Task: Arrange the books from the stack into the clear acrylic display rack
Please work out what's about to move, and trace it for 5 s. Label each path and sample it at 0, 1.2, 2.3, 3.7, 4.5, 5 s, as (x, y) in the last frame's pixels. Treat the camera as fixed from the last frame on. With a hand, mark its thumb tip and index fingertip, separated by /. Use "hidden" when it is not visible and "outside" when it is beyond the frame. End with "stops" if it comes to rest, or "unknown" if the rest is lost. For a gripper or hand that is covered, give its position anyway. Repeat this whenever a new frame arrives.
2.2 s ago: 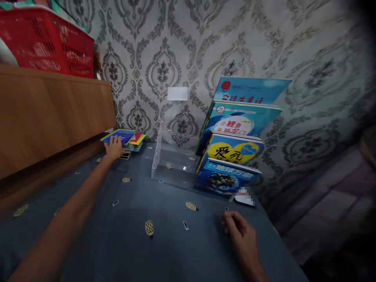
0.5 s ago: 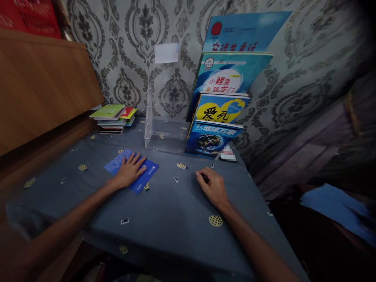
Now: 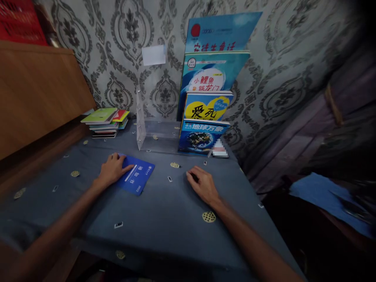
blue booklet with white lettering: (132, 173) (170, 176) (168, 176) (173, 177) (169, 175) (169, 176)
left hand: (133, 164)/(127, 159) (164, 175)/(158, 167) (174, 178)/(177, 169) (165, 169)/(165, 163) (188, 175)/(197, 171) (184, 189)/(197, 194)
right hand: (188, 173)/(187, 179) (186, 175)/(182, 177) (176, 176)/(174, 167) (193, 167)/(188, 163) (197, 161)/(191, 157) (196, 162)/(192, 158)

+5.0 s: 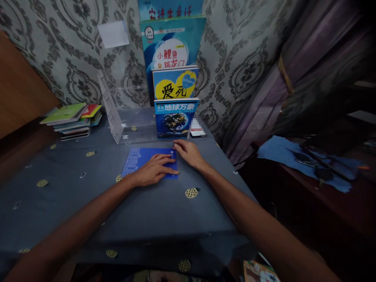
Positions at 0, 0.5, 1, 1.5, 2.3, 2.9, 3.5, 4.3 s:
left hand: (165, 173)/(179, 174) (163, 176)/(177, 178) (162, 183)/(172, 180) (138, 182)/(146, 179) (120, 180)/(129, 178) (120, 180)/(128, 179) (137, 156)/(138, 155) (137, 152)/(133, 153)
right hand: (175, 145)/(171, 142) (168, 153)/(166, 147) (162, 160)/(164, 151) (161, 164)/(164, 153) (131, 177)/(118, 170) (131, 159)/(127, 152) (141, 160)/(137, 151) (161, 177)/(154, 163)

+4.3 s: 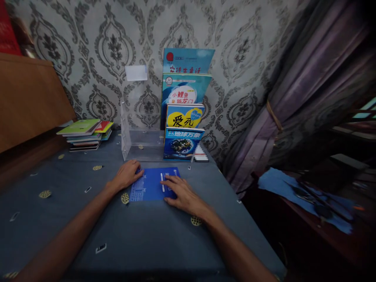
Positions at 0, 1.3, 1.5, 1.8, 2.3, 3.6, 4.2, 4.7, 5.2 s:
blue booklet with white lettering: (154, 183) (159, 189) (159, 189) (159, 188) (159, 188) (157, 187) (158, 188) (162, 190) (170, 174)
left hand: (143, 170)/(139, 171) (150, 179)/(151, 178) (155, 181)/(154, 185) (153, 183)/(155, 179) (158, 177)/(158, 167) (162, 168)/(154, 164) (151, 161)/(148, 160) (156, 163)/(156, 163) (159, 167)/(160, 167)
right hand: (166, 199)/(160, 183) (172, 184)/(170, 176) (172, 185)/(170, 176) (173, 185)/(167, 177) (163, 181)/(166, 169) (162, 214)/(162, 176) (173, 183)/(172, 167) (175, 173)/(177, 175) (182, 168)/(181, 168)

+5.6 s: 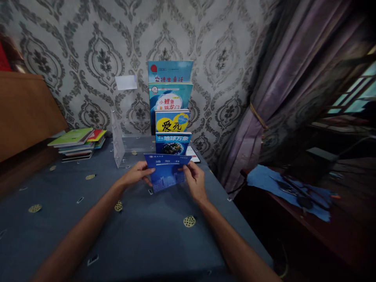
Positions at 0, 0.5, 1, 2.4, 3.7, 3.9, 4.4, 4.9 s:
blue booklet with white lettering: (167, 172) (172, 161) (171, 150) stops
left hand: (157, 170)/(160, 169) (163, 168)/(163, 167) (161, 149)/(162, 147) (162, 147)/(164, 143) (155, 149)/(157, 147) (156, 149)/(157, 148) stops
right hand: (183, 165)/(180, 168) (187, 162)/(184, 166) (186, 145)/(182, 148) (184, 145)/(183, 149) (184, 151)/(185, 145) (185, 151)/(184, 145) (186, 149)/(183, 145) (187, 149)/(183, 146)

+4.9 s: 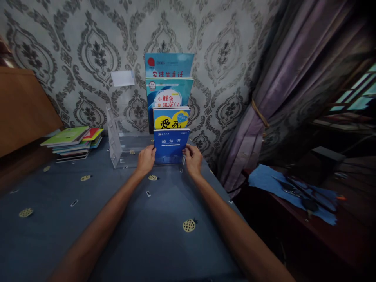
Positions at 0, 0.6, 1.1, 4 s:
right hand: (187, 148)/(182, 145) (187, 149)/(183, 145) (187, 149)/(183, 145) (184, 156)/(185, 156)

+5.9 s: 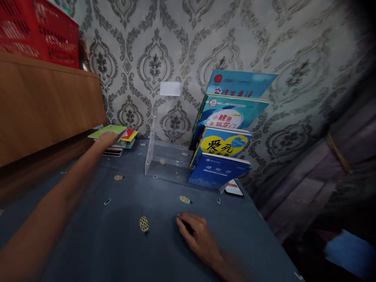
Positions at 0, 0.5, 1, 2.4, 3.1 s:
lime green book: hidden (108, 133) (109, 137) (115, 175) (122, 191)

